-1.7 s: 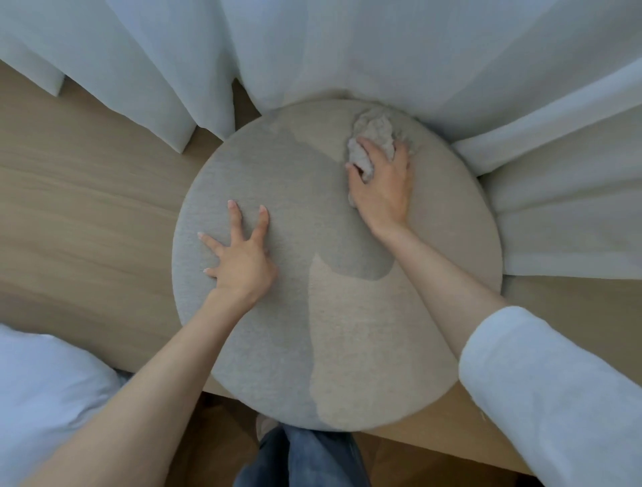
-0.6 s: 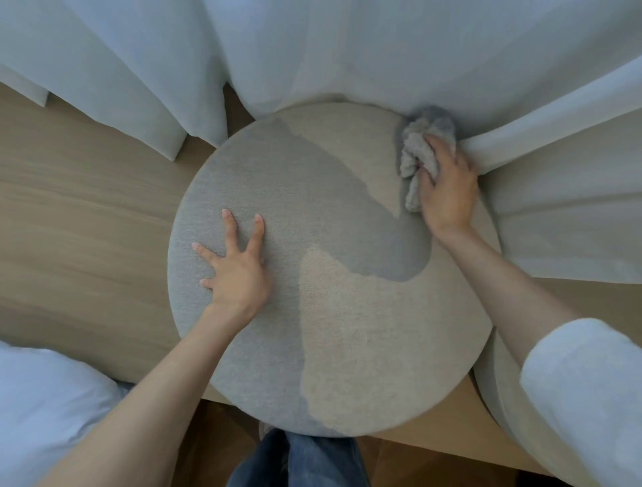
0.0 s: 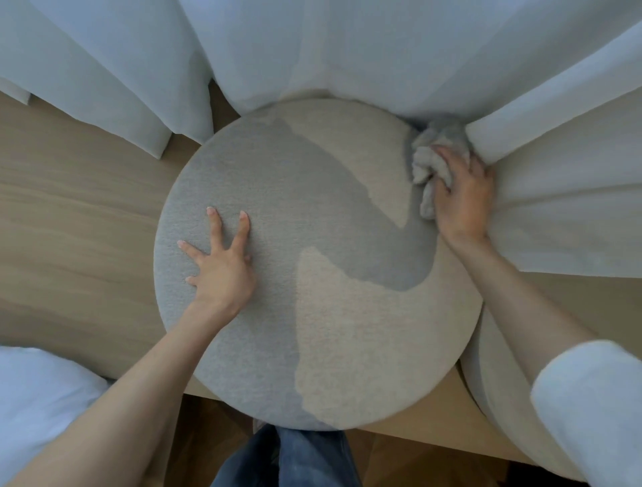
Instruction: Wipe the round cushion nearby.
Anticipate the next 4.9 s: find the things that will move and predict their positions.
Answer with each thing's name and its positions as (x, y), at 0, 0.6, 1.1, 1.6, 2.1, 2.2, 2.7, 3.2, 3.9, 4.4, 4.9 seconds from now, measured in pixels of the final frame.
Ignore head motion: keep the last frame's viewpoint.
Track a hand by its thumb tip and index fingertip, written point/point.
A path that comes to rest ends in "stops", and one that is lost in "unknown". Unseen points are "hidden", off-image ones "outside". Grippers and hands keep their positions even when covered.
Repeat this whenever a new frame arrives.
grey fluffy cleaning cloth: (441, 159) (408, 193) (315, 253) (322, 268) (438, 230) (370, 258) (459, 235) (435, 288) (360, 302) (325, 376) (389, 363)
left hand: (243, 255)/(244, 213) (242, 255)/(245, 214) (242, 254)/(242, 212) (277, 282)/(269, 237) (300, 298)/(298, 252) (300, 298)/(298, 251) (310, 317)/(312, 268) (303, 343)/(305, 290) (267, 406)/(254, 349) (265, 394)/(260, 350) (333, 399)/(326, 344)
right hand: (440, 176)/(441, 145) (414, 222)/(401, 188) (329, 284)/(305, 257) (332, 292)/(314, 266) (435, 253)/(430, 224) (376, 290)/(360, 262) (456, 257)/(451, 229) (440, 318)/(427, 286) (365, 323)/(357, 288) (337, 389)/(317, 369) (393, 393)/(380, 376)

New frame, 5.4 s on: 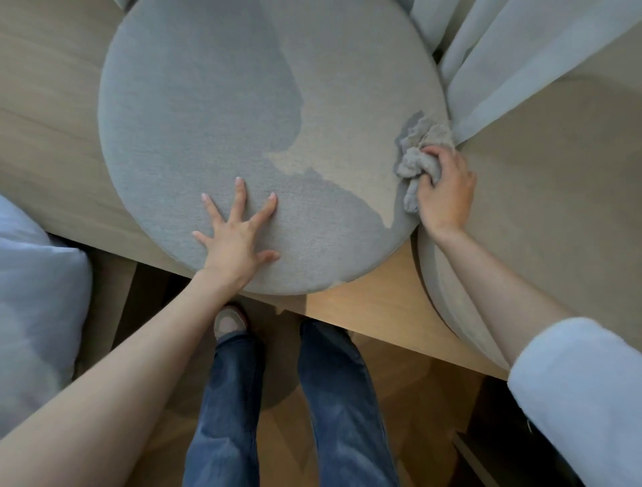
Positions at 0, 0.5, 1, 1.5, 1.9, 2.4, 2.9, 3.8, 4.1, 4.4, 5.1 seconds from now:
grey fluffy cleaning cloth: (423, 159) (372, 226) (311, 248) (285, 194) (193, 226) (83, 102) (160, 233) (393, 266) (361, 302) (384, 269) (400, 298)
left hand: (275, 253)/(273, 194) (274, 251)/(272, 192) (273, 252)/(268, 201) (180, 244)/(136, 209) (135, 247)/(125, 205) (127, 242)/(121, 218) (133, 265)/(125, 226) (312, 301)/(338, 265) (312, 307)/(343, 269) (310, 306)/(342, 269) (331, 310)/(357, 272)
right hand: (427, 181)/(421, 156) (371, 254)/(366, 232) (290, 281)/(293, 267) (285, 229)/(299, 182) (205, 254)/(195, 206) (96, 120)/(79, 103) (181, 262)/(161, 252) (387, 279)/(404, 251) (339, 323)/(359, 281) (386, 277)/(399, 248) (401, 309)/(418, 280)

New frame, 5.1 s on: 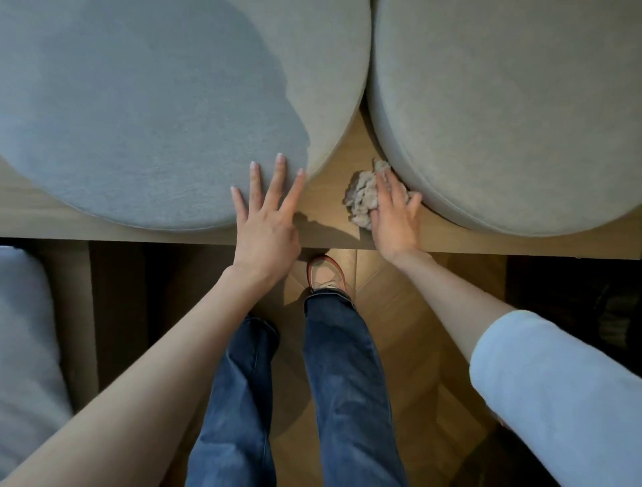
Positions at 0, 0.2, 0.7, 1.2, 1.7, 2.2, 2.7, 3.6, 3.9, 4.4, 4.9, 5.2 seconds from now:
grey fluffy cleaning cloth: (371, 196) (395, 220) (396, 230) (244, 284) outside outside outside (65, 211) outside (71, 216) (122, 237) (227, 271)
left hand: (286, 218)/(298, 164) (306, 221)/(317, 166) (278, 219)/(286, 158) (186, 263)/(175, 208) outside outside outside (79, 210)/(64, 203) outside (85, 214)/(66, 212) (136, 235)/(117, 232) (213, 254)/(205, 248)
right hand: (377, 208)/(385, 168) (401, 239)/(407, 198) (396, 241)/(403, 206) (252, 287)/(226, 271) (3, 324)/outside outside outside outside outside outside (96, 157)/(67, 123) (184, 198)/(161, 163)

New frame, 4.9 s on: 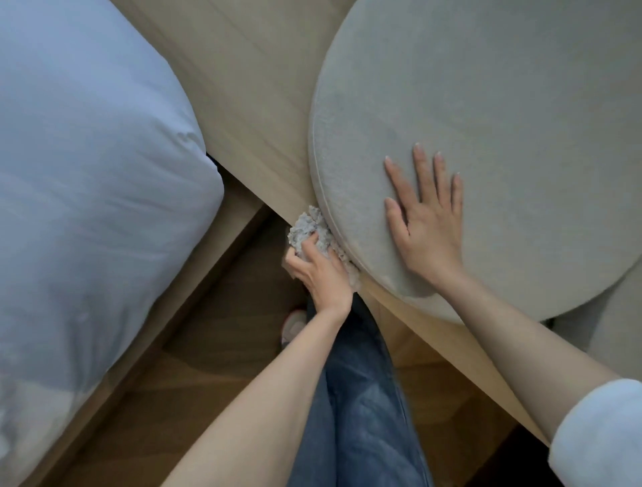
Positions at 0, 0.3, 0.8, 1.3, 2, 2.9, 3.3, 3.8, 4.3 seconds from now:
grey fluffy cleaning cloth: (318, 243) (387, 340) outside hidden hidden hidden hidden hidden hidden
left hand: (332, 251)/(317, 236) (391, 321)/(378, 304) outside unknown
right hand: (390, 200)/(392, 161) (434, 285)/(437, 246) outside unknown

